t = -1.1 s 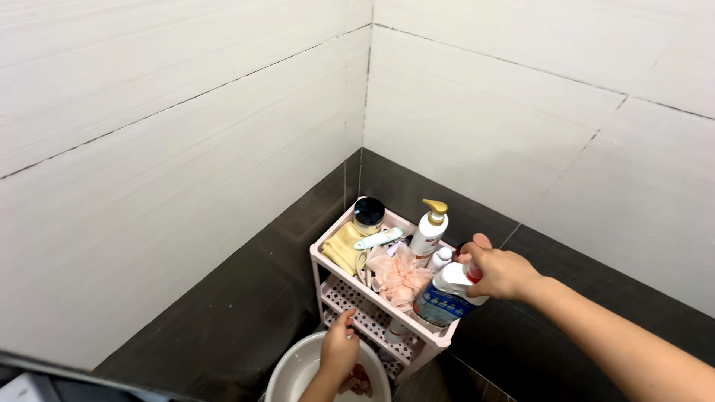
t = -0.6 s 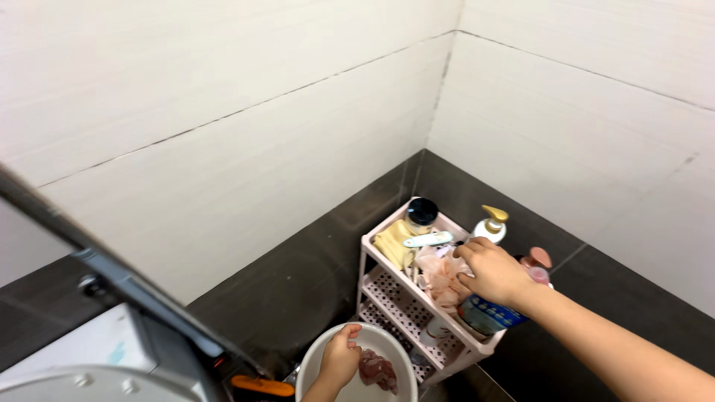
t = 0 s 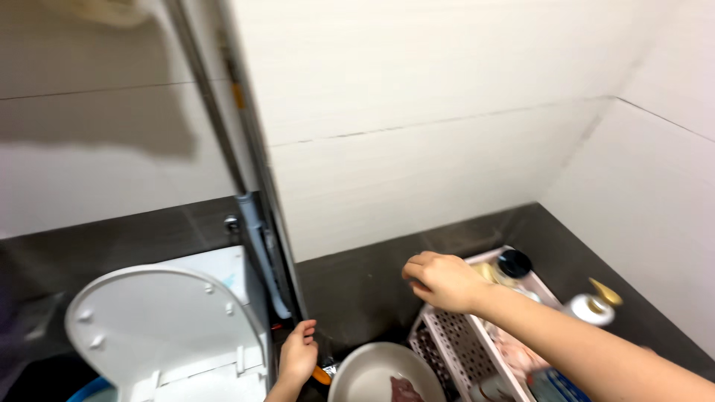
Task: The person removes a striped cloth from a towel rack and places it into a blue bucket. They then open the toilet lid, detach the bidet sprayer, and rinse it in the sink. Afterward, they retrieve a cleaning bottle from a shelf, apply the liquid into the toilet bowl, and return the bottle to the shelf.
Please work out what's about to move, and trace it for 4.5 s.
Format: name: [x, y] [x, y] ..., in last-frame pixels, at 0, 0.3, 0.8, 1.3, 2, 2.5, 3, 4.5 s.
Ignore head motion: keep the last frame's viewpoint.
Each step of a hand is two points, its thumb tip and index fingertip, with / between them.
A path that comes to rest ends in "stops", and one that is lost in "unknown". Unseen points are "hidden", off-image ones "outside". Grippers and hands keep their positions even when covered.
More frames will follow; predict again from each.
orange broom with metal pole: [268, 229] [268, 229] [268, 229] [268, 229] [264, 187] [237, 191] [253, 209] [267, 218]
left hand: [309, 346]/[312, 323] [250, 355]/[249, 327] [210, 321]/[216, 302] [248, 270]/[252, 254] [273, 207]/[266, 206] [251, 207]/[244, 205] [266, 239]/[259, 245] [277, 263]/[273, 268]
right hand: [414, 287]/[410, 279] [352, 278]/[348, 271] [273, 264]/[271, 254] [285, 267]/[299, 237] [277, 243]/[284, 235] [297, 266]/[304, 256] [311, 282]/[310, 284] [301, 272]/[299, 270]

